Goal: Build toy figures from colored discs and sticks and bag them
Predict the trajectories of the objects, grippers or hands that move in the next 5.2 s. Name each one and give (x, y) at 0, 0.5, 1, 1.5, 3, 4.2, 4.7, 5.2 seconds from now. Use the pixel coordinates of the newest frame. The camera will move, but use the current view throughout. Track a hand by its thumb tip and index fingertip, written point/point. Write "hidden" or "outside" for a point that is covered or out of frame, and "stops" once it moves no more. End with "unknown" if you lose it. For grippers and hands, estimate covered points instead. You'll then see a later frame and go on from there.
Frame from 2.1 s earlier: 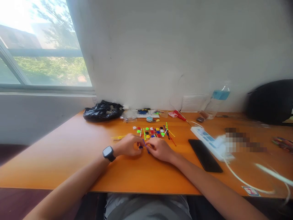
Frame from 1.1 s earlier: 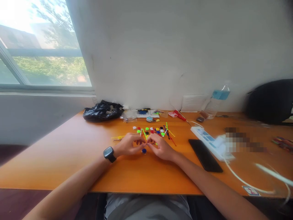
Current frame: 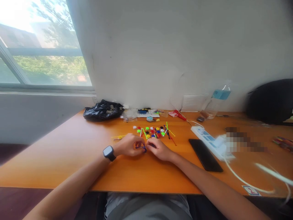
left hand: (143, 150)/(143, 148) (142, 147)/(144, 147) (144, 145)/(143, 147) (144, 144)/(143, 147) (144, 145)/(142, 148) (143, 145)/(143, 146) (143, 137)/(146, 137) (147, 143)/(147, 143)
right hand: (147, 146)/(149, 149) (148, 144)/(149, 147) (149, 143)/(148, 145) (148, 144)/(147, 145) (148, 144)/(147, 146) (150, 139)/(149, 141) (151, 136)/(150, 142) (151, 135)/(152, 141)

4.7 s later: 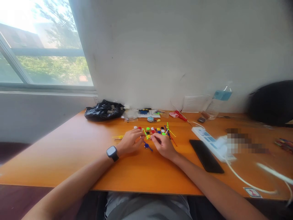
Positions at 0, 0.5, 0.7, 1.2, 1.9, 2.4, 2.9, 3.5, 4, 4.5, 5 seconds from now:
blue disc: (146, 146) (146, 146) (146, 145) (137, 143) (126, 140) (124, 141) hidden hidden hidden hidden hidden
blue stick: (148, 147) (148, 147) (148, 143) (137, 145) (123, 148) (123, 146) hidden hidden hidden hidden hidden
left hand: (144, 137)/(147, 138) (148, 144)/(148, 143) (149, 149)/(149, 147) (135, 146)/(137, 146) (129, 143)/(132, 136) (127, 148)/(131, 135) (128, 142)/(131, 136) (138, 141)/(137, 143) (137, 142)/(136, 147) (138, 138)/(142, 139) (138, 137)/(142, 139)
right hand: (152, 137)/(151, 142) (152, 136)/(153, 142) (152, 136)/(154, 142) (152, 136)/(157, 144) (152, 137)/(157, 145) (152, 138)/(157, 145) (151, 139)/(157, 146) (149, 141)/(155, 148) (149, 144)/(149, 145) (147, 148)/(148, 147) (147, 148)/(148, 147)

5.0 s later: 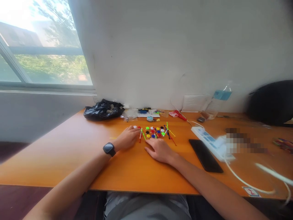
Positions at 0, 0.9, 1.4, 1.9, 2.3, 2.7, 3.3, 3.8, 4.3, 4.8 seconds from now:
green stick: (144, 135) (146, 141) (147, 141) (147, 141) (147, 142) (148, 142) (146, 148) hidden hidden hidden
left hand: (137, 137)/(141, 138) (142, 136)/(144, 137) (150, 152)/(152, 152) (147, 144)/(151, 139) (147, 141)/(148, 142) (148, 143)/(149, 143) (147, 149)/(147, 150) (147, 149)/(146, 151) stops
right hand: (146, 147)/(147, 146) (148, 145)/(149, 145) (150, 145)/(152, 146) (150, 143)/(152, 145) (151, 140)/(151, 142) (151, 141)/(152, 145) (151, 148)/(153, 150) stops

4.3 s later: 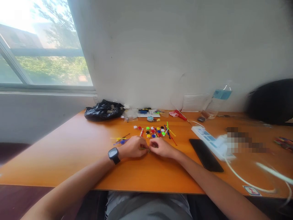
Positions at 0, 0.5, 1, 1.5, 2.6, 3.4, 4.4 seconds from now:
left hand: (146, 149)/(146, 151) (146, 149)/(144, 152) (147, 149)/(145, 151) (143, 132)/(139, 142) (135, 133)/(140, 127) (134, 134)/(137, 134) (138, 136)/(135, 140)
right hand: (150, 148)/(153, 149) (149, 148)/(153, 149) (152, 147)/(152, 147) (151, 137)/(152, 139) (153, 134)/(156, 142) stops

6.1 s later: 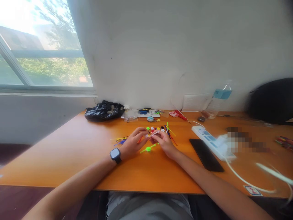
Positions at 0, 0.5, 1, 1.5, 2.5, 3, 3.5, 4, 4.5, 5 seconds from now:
white stick: (154, 133) (156, 133) (153, 131) (144, 136) (147, 139) (147, 141) (147, 143) (144, 138) stops
left hand: (147, 139)/(150, 134) (146, 137)/(145, 136) (147, 136)/(149, 134) (148, 138)/(148, 136) (147, 140)/(149, 139) (148, 142)/(148, 142) (148, 141)/(149, 138) (145, 136)/(145, 134) (146, 138)/(145, 137) (143, 137)/(139, 137)
right hand: (151, 134)/(152, 138) (155, 131)/(157, 134) (152, 132)/(153, 135) (150, 136)/(149, 137) (150, 139)/(149, 141) (150, 140)/(150, 143) (152, 136)/(151, 138) (154, 137)/(156, 149) (158, 130)/(162, 146) (157, 131)/(161, 147)

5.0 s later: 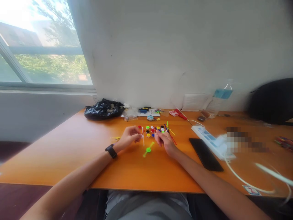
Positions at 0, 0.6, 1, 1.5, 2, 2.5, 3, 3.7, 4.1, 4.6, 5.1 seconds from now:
green disc: (149, 150) (149, 150) (149, 150) (149, 150) (149, 150) (149, 150) (148, 150) (145, 150) (145, 150) (140, 145) (132, 138)
green stick: (149, 149) (149, 149) (149, 149) (149, 149) (149, 149) (149, 149) (149, 153) (143, 150) (143, 150) (143, 145) (135, 136)
white disc: (142, 136) (133, 123) (123, 119) hidden hidden hidden hidden hidden hidden hidden hidden
white stick: (143, 136) (134, 123) (124, 123) hidden hidden hidden (119, 135) (119, 135) (119, 135) (119, 135) hidden
red stick: hidden (141, 136) (141, 136) (141, 136) (141, 136) (141, 136) (141, 134) (144, 131) (150, 138) (153, 133) (153, 133)
left hand: (142, 136)/(139, 136) (133, 123)/(133, 122) (125, 119)/(127, 120) (130, 130)/(128, 133) (132, 129)/(127, 135) (140, 135)/(144, 137) (140, 137)/(138, 142) (141, 133)/(142, 135) (148, 142)/(146, 140) (142, 147)/(142, 147) (136, 137)/(134, 138)
right hand: (157, 130)/(161, 146) (156, 129)/(159, 146) (156, 129)/(158, 147) (155, 130)/(157, 147) (155, 130)/(157, 147) (155, 130)/(157, 147) (147, 146)/(151, 147) (148, 143)/(144, 134) (153, 134)/(149, 133) (156, 131)/(153, 130) (158, 130)/(154, 130)

